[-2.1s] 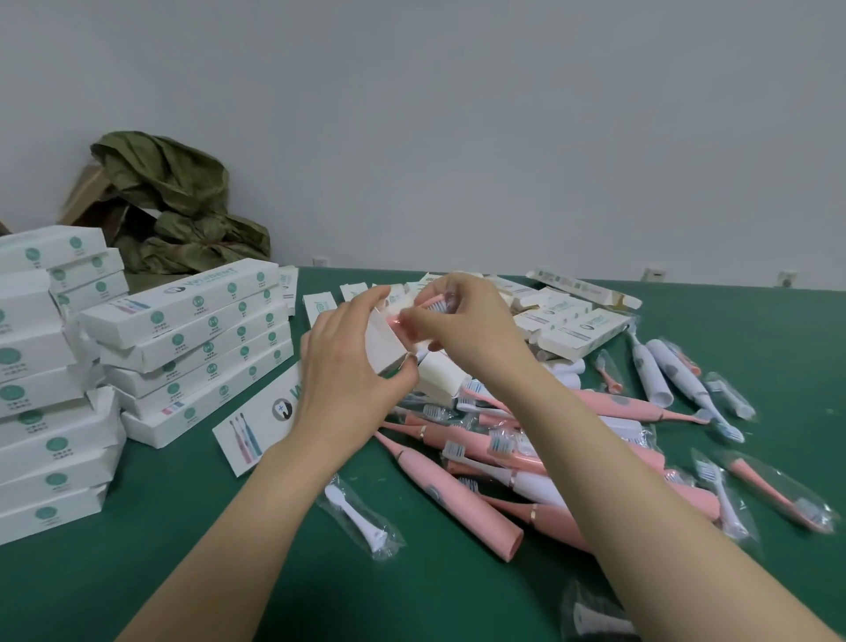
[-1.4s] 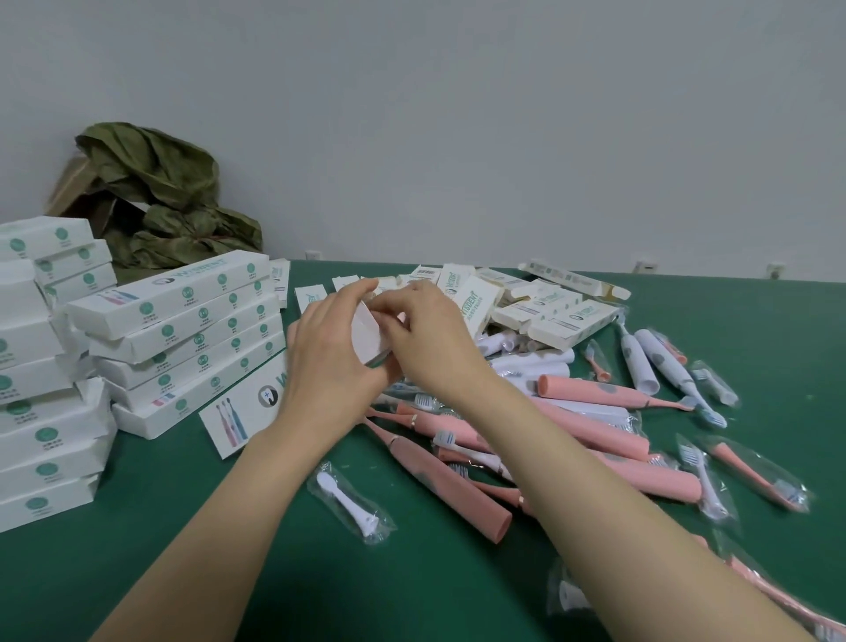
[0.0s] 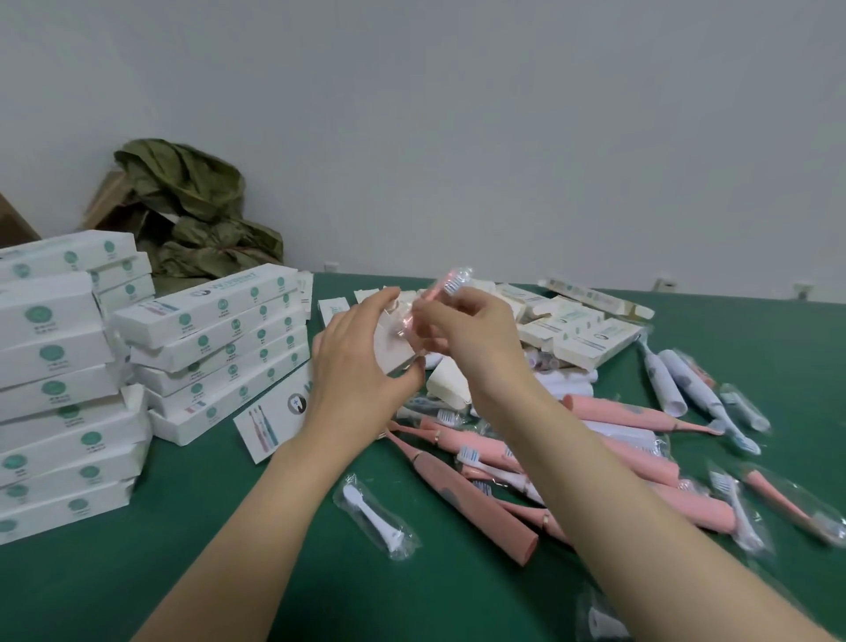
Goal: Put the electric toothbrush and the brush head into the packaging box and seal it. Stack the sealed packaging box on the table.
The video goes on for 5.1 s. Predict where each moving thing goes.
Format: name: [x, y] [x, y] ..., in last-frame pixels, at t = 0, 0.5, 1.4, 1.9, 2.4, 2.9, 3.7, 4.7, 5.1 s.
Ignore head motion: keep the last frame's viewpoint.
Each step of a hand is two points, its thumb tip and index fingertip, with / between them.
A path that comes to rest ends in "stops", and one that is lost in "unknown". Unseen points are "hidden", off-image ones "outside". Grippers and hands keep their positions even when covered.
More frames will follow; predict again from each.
white toothbrush packaging box: [312, 392] [301, 387] [301, 381] [321, 354] [311, 346] [311, 347] [282, 366] [226, 282] [192, 263]
wrapped pink brush head: [434, 297] [404, 287] hidden hidden hidden hidden hidden hidden hidden
left hand: [419, 355]/[398, 288] [420, 352]/[393, 278] [419, 340]/[378, 268] [429, 339]/[372, 260] [410, 364]/[363, 285] [406, 357]/[375, 291] [414, 354]/[379, 285] [323, 293]/[307, 241] [238, 293]/[229, 266]
right hand: [415, 310]/[419, 312] [388, 304]/[389, 305] [389, 309]/[384, 317] [418, 272]/[414, 321] [419, 295]/[399, 268] [423, 298]/[410, 271] [418, 309]/[414, 276] [423, 360]/[412, 351] [409, 375]/[394, 367]

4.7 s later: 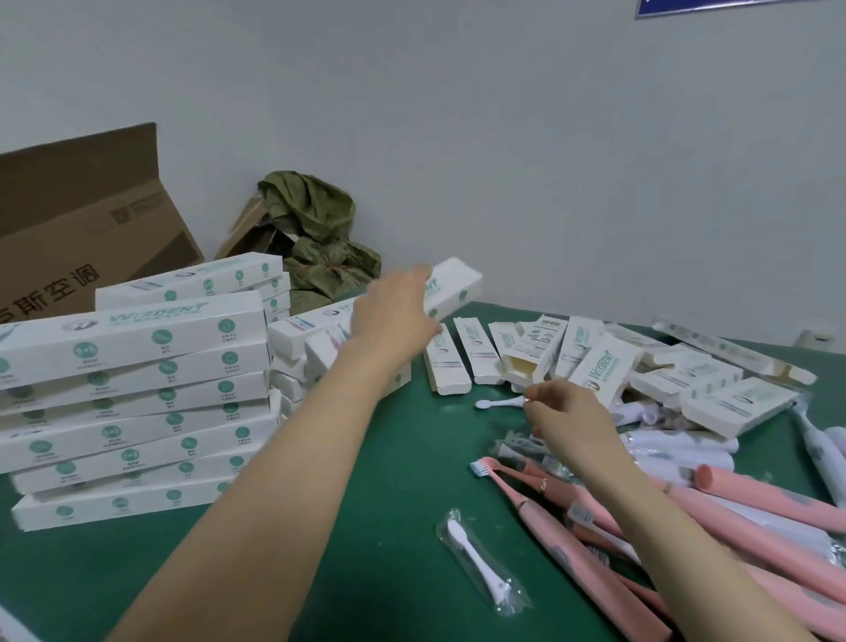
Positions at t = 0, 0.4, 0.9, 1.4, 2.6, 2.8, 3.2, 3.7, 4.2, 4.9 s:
white toothbrush packaging box: [394, 320] [341, 296] [349, 300] [339, 303] stops
white toothbrush packaging box: [598, 377] [598, 377] [598, 377] [592, 392] [513, 336] [521, 335] [510, 342] [507, 337] [504, 336] [556, 341]
left hand: [438, 323]/[428, 272] [360, 315]/[355, 290] [371, 326]/[357, 276] [517, 361]/[501, 350] [571, 335]/[571, 299] [583, 350]/[574, 286] [566, 357]/[544, 303] [519, 361]/[541, 300] [486, 281]/[447, 254] [523, 339]/[507, 297]
right hand: [533, 402]/[521, 390] [517, 415]/[501, 404] [530, 418]/[514, 407] [618, 408]/[615, 425] [575, 312]/[555, 264] [565, 293]/[546, 255] [549, 317]/[534, 271] [519, 340]/[525, 279] [549, 361]/[529, 388] [612, 299]/[629, 296]

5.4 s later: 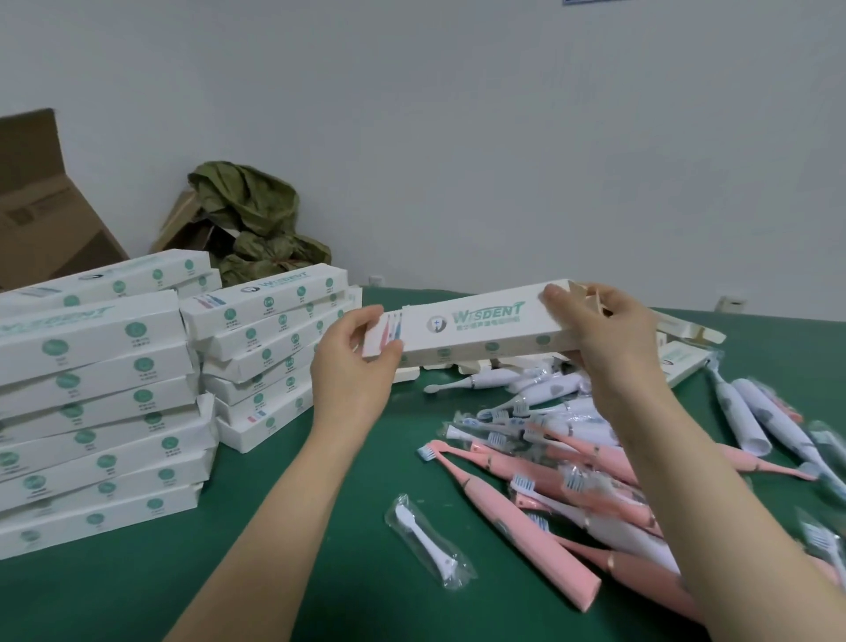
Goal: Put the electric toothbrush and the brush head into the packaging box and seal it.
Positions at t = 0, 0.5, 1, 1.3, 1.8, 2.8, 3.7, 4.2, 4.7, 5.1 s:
white toothbrush packaging box: [476, 324] [475, 311] [488, 326] [458, 335] [359, 387] [342, 389] [364, 368] [344, 375] [356, 383] [357, 378]
white electric toothbrush: [545, 390] [545, 390] [545, 390] [545, 390] [551, 391] [548, 302] [413, 339] hidden hidden hidden
wrapped white brush head: [428, 541] [428, 541] [428, 541] [428, 541] [428, 541] [428, 541] [428, 541] [414, 510] [465, 315] [425, 331]
left hand: [395, 342]/[384, 307] [511, 333]/[482, 263] [516, 277]/[506, 302] [506, 354]/[499, 299] [432, 364]/[418, 318] [419, 366]/[406, 321] [422, 350]/[406, 301] [412, 351]/[391, 298] [433, 370]/[406, 304] [430, 364]/[401, 299]
right hand: [543, 287]/[558, 284] [540, 258]/[526, 246] [529, 286]/[507, 284] [516, 293]/[496, 299] [582, 367]/[586, 377] [577, 281]/[577, 263] [430, 332]/[423, 324] [421, 523]/[408, 504] [481, 303]/[488, 291] [420, 307]/[419, 318]

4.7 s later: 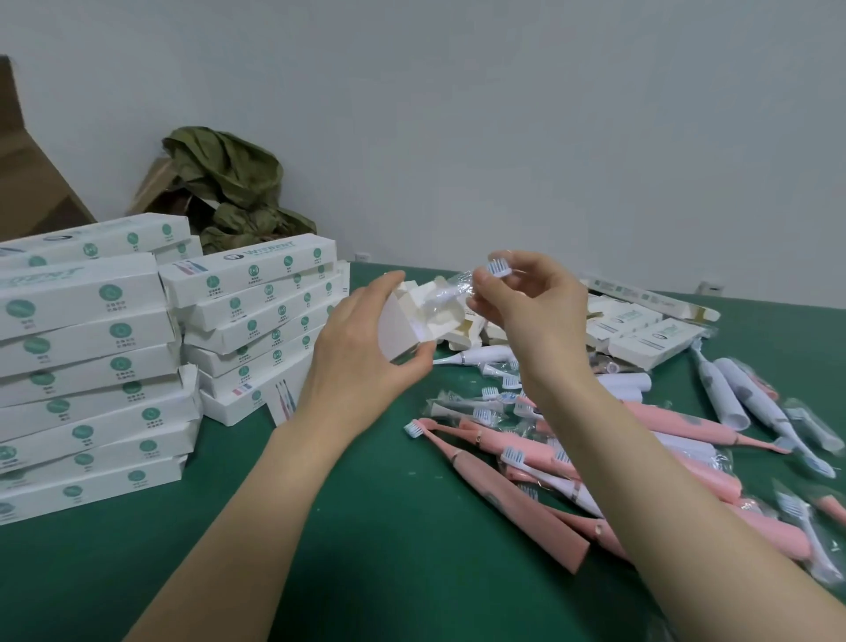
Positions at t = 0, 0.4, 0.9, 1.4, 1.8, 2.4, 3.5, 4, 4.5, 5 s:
white toothbrush packaging box: [346, 355] [348, 350] [337, 355] [336, 356] [345, 352] [343, 347] [365, 331] [350, 340] [370, 337] [368, 342]
wrapped white brush head: [460, 286] [420, 301] hidden hidden hidden hidden hidden hidden hidden hidden
wrapped white brush head: [500, 375] [500, 375] [500, 375] [468, 362] [432, 285] [420, 277] hidden hidden hidden hidden
left hand: [426, 343]/[399, 275] [422, 336]/[394, 269] [413, 333]/[386, 269] [419, 340]/[391, 272] [426, 336]/[397, 274] [430, 331]/[397, 265] [439, 319]/[421, 282] [409, 320]/[401, 296] [422, 351]/[381, 279] [424, 347]/[400, 288]
right hand: [477, 274]/[484, 262] [414, 277]/[413, 288] [442, 274]/[414, 269] [466, 360]/[446, 351] [442, 286]/[441, 269] [413, 285]/[434, 266] [418, 266]/[396, 288] [400, 291]/[381, 270] [422, 284]/[405, 265] [431, 300]/[407, 261]

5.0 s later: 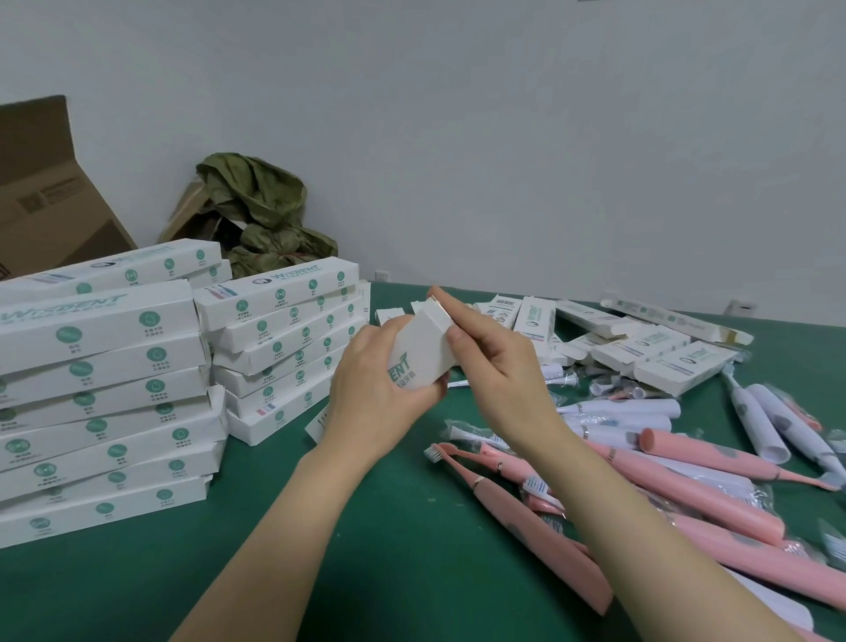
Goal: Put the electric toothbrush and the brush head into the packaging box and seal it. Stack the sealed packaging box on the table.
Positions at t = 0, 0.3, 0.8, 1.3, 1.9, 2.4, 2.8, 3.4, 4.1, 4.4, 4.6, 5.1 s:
white toothbrush packaging box: [390, 371] [382, 376] [420, 348] [296, 243] [289, 252] [274, 262] stops
white toothbrush packaging box: [390, 316] [390, 316] [390, 316] [390, 316] [390, 316] [413, 322] [435, 245] [624, 82] [610, 170] [543, 190] [542, 173] [569, 135]
left hand: [444, 372]/[421, 312] [448, 379]/[423, 314] [457, 371]/[434, 308] [329, 272]/[303, 244] [330, 282]/[302, 246] [438, 368]/[402, 344] [430, 283]/[388, 247] [523, 243]/[518, 228] [552, 288]/[514, 243] [538, 288]/[515, 237] [507, 269]/[506, 243] [442, 193]/[389, 167]
right hand: [451, 326]/[428, 287] [445, 338]/[428, 294] [511, 299]/[483, 282] [485, 395]/[479, 407] [492, 392]/[486, 404] [497, 385]/[487, 397] [502, 366]/[489, 353] [491, 293]/[469, 242] [535, 246]/[522, 210] [535, 242]/[524, 197] [499, 270]/[492, 212] [540, 289]/[522, 318]

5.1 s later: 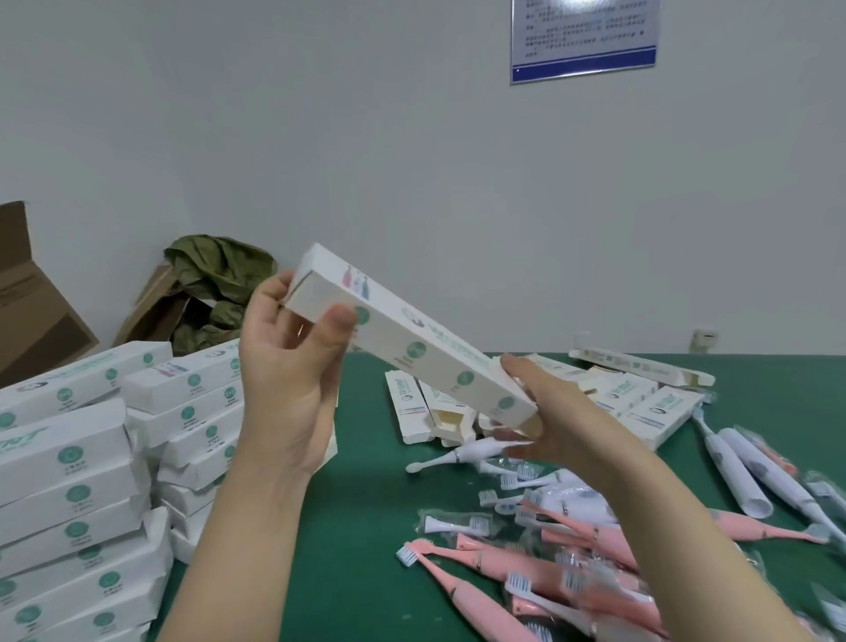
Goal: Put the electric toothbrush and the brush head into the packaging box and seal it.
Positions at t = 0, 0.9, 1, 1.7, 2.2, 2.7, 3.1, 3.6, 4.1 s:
white toothbrush packaging box: [412, 340] [455, 376] [456, 382] [406, 439] [402, 434] [435, 403] [368, 438] [352, 453] [364, 447]
left hand: [366, 310]/[326, 272] [487, 403]/[482, 364] [498, 386]/[498, 374] [511, 388]/[479, 370] [468, 353]/[471, 359] [478, 419]/[471, 352] [428, 386]/[410, 341] [409, 381]/[390, 348] [424, 393]/[407, 356]
right hand: [495, 367]/[482, 397] [498, 337]/[489, 337] [499, 338]/[491, 340] [484, 367]/[477, 373] [480, 366]/[474, 367] [472, 358]/[467, 356] [481, 382]/[469, 390] [528, 430]/[510, 429] [535, 446]/[525, 439]

